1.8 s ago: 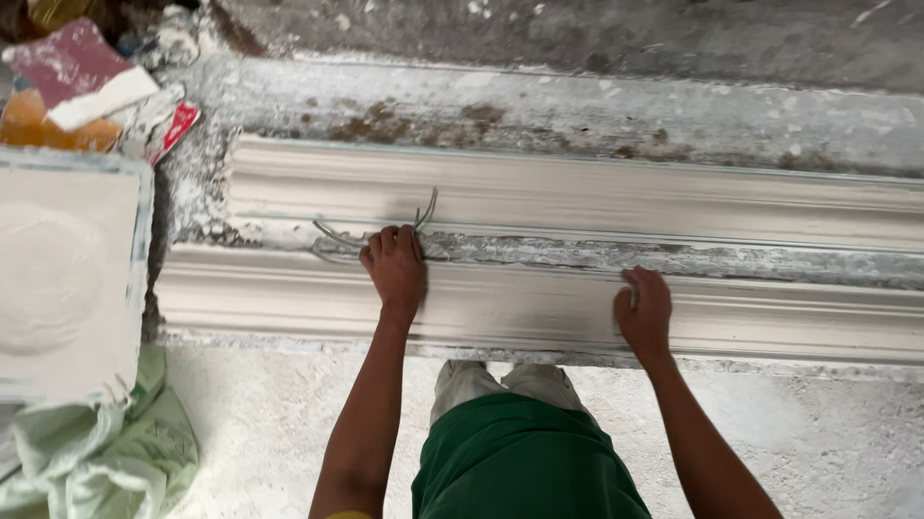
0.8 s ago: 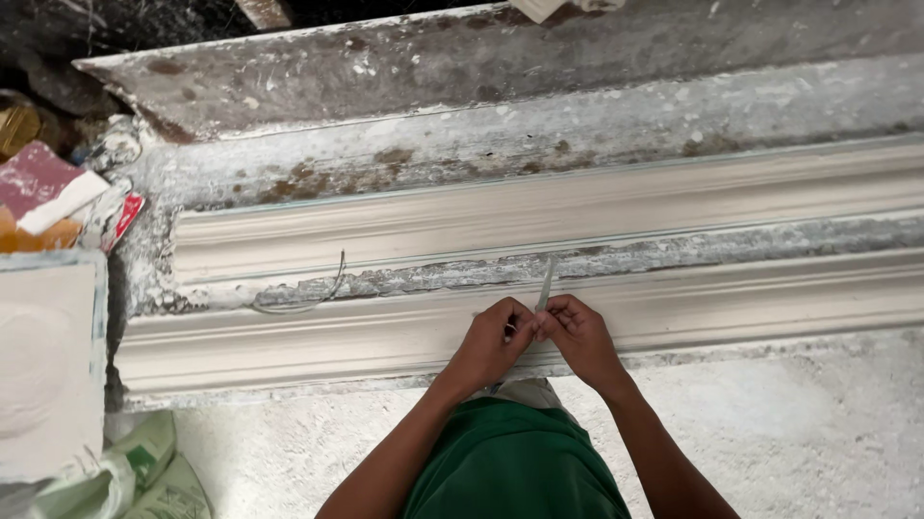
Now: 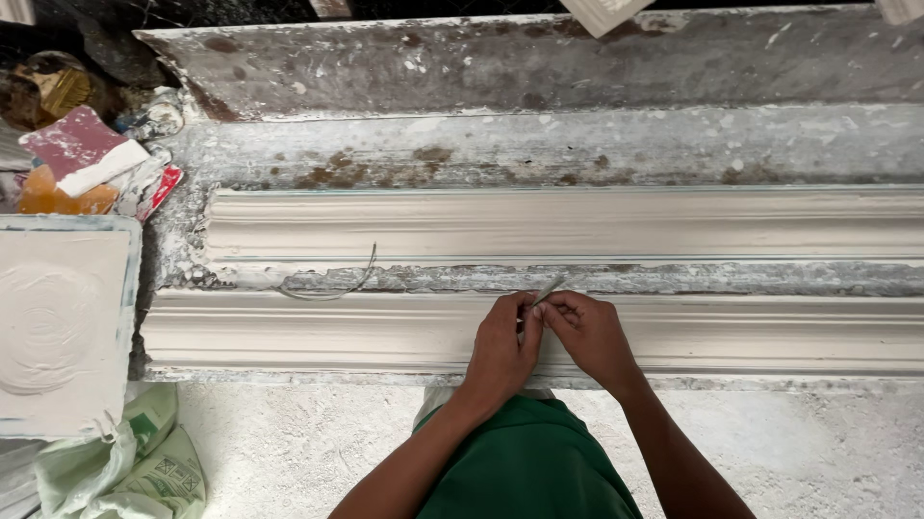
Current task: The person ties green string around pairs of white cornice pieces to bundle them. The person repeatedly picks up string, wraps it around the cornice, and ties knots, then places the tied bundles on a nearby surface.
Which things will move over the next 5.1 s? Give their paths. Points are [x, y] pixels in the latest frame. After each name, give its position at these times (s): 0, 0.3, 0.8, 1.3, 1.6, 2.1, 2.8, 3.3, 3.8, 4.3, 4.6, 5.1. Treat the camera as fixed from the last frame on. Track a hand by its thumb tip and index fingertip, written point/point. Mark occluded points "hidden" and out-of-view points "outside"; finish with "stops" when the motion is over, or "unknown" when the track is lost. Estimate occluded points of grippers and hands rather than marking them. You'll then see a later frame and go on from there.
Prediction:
green string strip, knotted into a loop: [540, 298] [512, 295] [509, 305] [495, 300] [484, 309] [478, 292] [552, 286] [599, 276] [473, 279] [440, 260] stops
curved green string: [349, 291] [349, 291] [349, 291] [349, 291] [349, 291] [349, 291] [349, 291] [349, 291] [299, 273] [306, 269] stops
thin green string strand: hidden hidden hidden hidden hidden hidden [402, 277] [412, 241] stops
left hand: [538, 312]/[533, 300] [503, 302]/[507, 300] [499, 313]/[506, 315] [489, 309]/[491, 303] [472, 304]/[474, 304] [467, 300]/[468, 293] [410, 259]/[411, 266] [387, 234]/[378, 227] [331, 232]/[316, 223] [430, 266]/[431, 257] stops
right hand: [543, 308]/[538, 304] [517, 307]/[519, 304] [513, 316]/[511, 312] [495, 312]/[500, 313] [491, 311]/[495, 316] [477, 302]/[477, 301] [596, 286]/[574, 298] [632, 266]/[612, 267] [478, 280]/[480, 270] [453, 268]/[457, 257] [453, 265]/[448, 250] [441, 263]/[444, 259]

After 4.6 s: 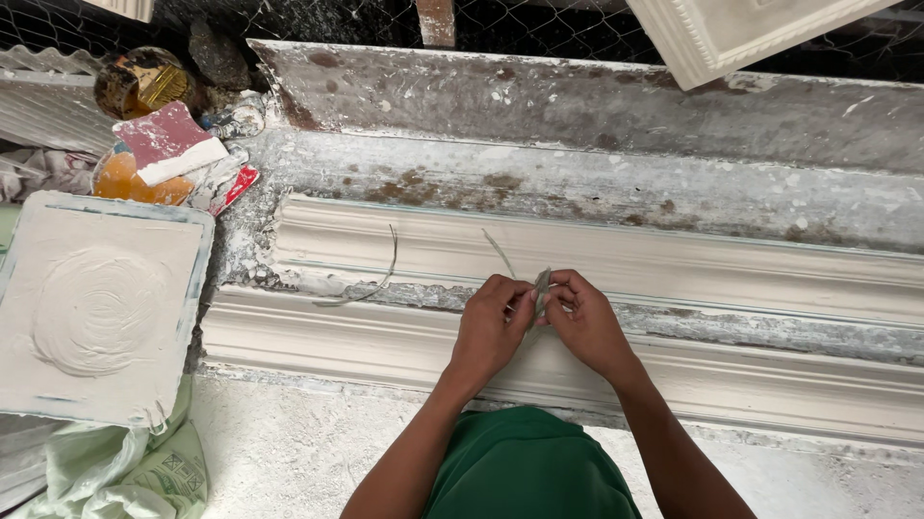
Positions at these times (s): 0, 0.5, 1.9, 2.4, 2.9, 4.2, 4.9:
green string strip, knotted into a loop: [540, 294] [538, 289] [521, 322] [529, 315] [524, 303] [813, 357] [482, 336]
left hand: [532, 297]/[532, 290] [534, 298]/[525, 292] [516, 313]/[517, 302] [523, 310]/[523, 305] [514, 308]/[514, 301] [428, 240]/[429, 239] [463, 343]/[467, 344]
right hand: [545, 300]/[539, 284] [538, 297]/[538, 293] [533, 318]/[528, 316] [542, 313]/[537, 315] [529, 309]/[529, 307] [842, 354]/[832, 374] [514, 285]/[504, 290]

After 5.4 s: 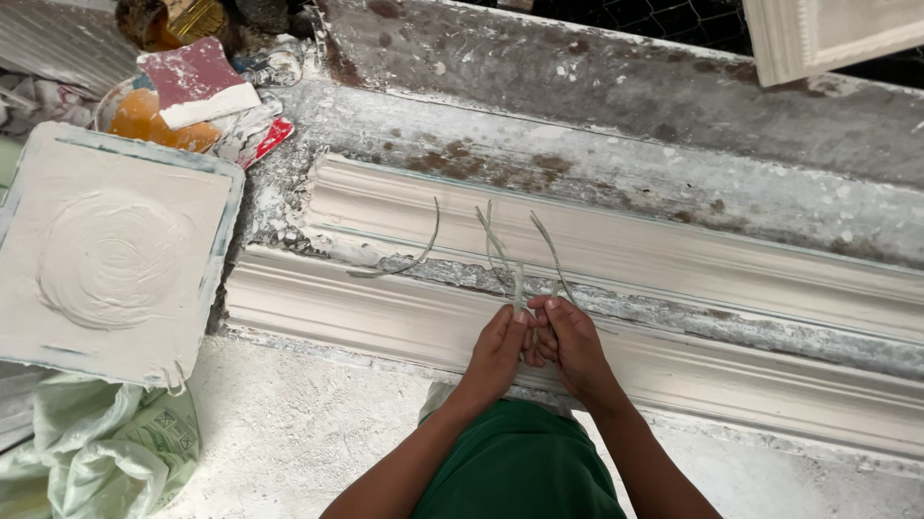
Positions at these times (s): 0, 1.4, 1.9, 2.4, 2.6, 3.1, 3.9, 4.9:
green string strip, knotted into a loop: [521, 306] [512, 338] [492, 329] [473, 383] [470, 408] [469, 430] [425, 499] outside
left hand: [522, 314]/[536, 327] [488, 336]/[498, 325] [480, 338]/[482, 337] [489, 427]/[488, 424] [499, 449]/[492, 449] [499, 500]/[496, 497] outside outside/[391, 515]
right hand: [553, 302]/[530, 309] [533, 351]/[516, 341] [491, 333]/[475, 338] [472, 376]/[463, 380] [471, 399]/[463, 401] [483, 402]/[482, 392] [445, 457]/[449, 449] outside

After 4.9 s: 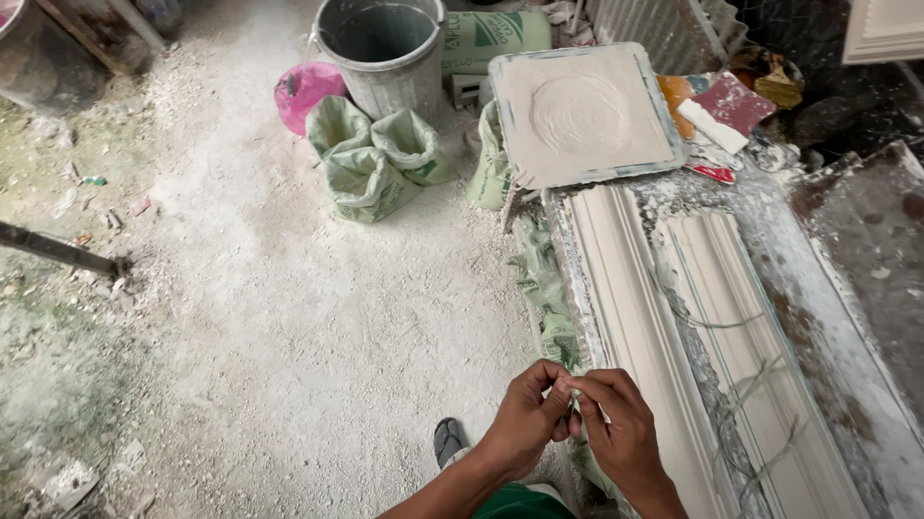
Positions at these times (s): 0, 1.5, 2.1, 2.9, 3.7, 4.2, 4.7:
green string strip, knotted into a loop: [572, 391] [810, 501] outside outside outside outside outside
left hand: [568, 379]/[573, 385] [818, 494]/[829, 509] [839, 515]/outside outside [830, 506]/[820, 514] outside outside
right hand: [583, 395]/[575, 383] [806, 510]/[811, 503] outside outside outside outside outside

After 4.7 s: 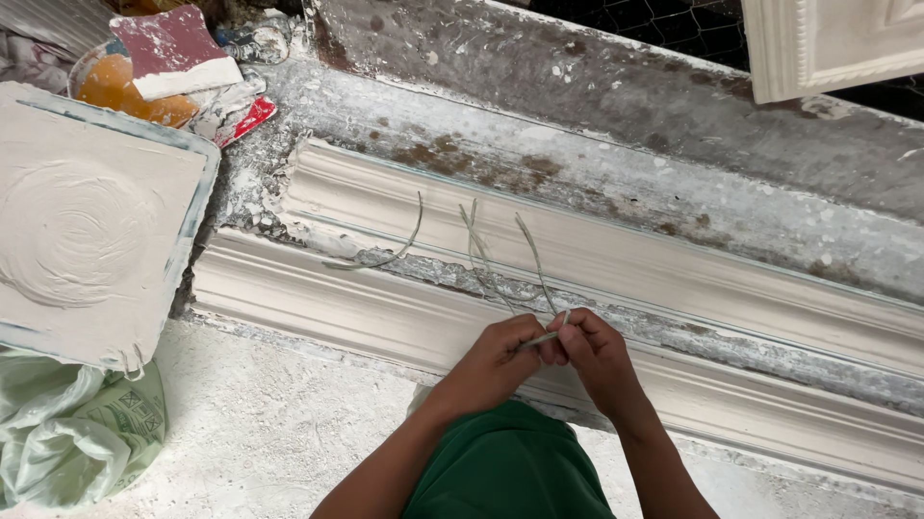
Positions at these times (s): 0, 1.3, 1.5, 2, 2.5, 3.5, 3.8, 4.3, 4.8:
green string strip, knotted into a loop: [549, 336] [591, 347] [590, 336] [588, 335] [567, 326] [551, 333] [601, 335] [541, 344] [573, 335]
left hand: [534, 359]/[541, 361] [583, 398]/[588, 397] [570, 358]/[575, 355] [552, 337]/[571, 351] [558, 310]/[564, 308] [542, 298]/[535, 294] [554, 341]/[573, 347] [538, 302]/[523, 306] [540, 338]/[549, 341]
right hand: [568, 329]/[558, 340] [607, 320]/[607, 326] [614, 328]/[615, 333] [621, 321]/[621, 329] [589, 352]/[589, 354] [567, 361]/[575, 364] [614, 333]/[614, 336] [556, 367]/[564, 368] [594, 335]/[598, 337]

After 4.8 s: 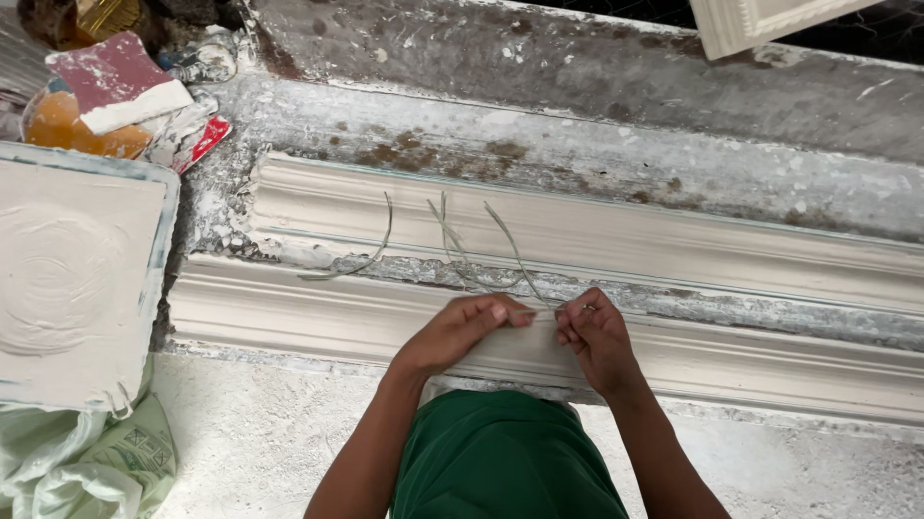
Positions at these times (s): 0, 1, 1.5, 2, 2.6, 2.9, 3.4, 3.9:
green string strip, knotted into a loop: [546, 313] [600, 267] stops
thin green string strand: [520, 264] [523, 267] [549, 277] [534, 303] [552, 299] [545, 298] [531, 318] [554, 289]
left hand: [513, 320]/[523, 322] [533, 290]/[543, 275] [537, 305]/[549, 293] [543, 317]/[555, 331] [547, 316]/[557, 331] [536, 309]/[536, 302] [509, 317]/[521, 303] [530, 303]/[528, 300]
right hand: [571, 311]/[575, 312] [628, 255]/[612, 255] [624, 257]/[620, 257] [598, 273]/[585, 287] [568, 283]/[538, 280] [561, 286]/[541, 303] [544, 332]/[532, 330] [540, 300]/[514, 297]

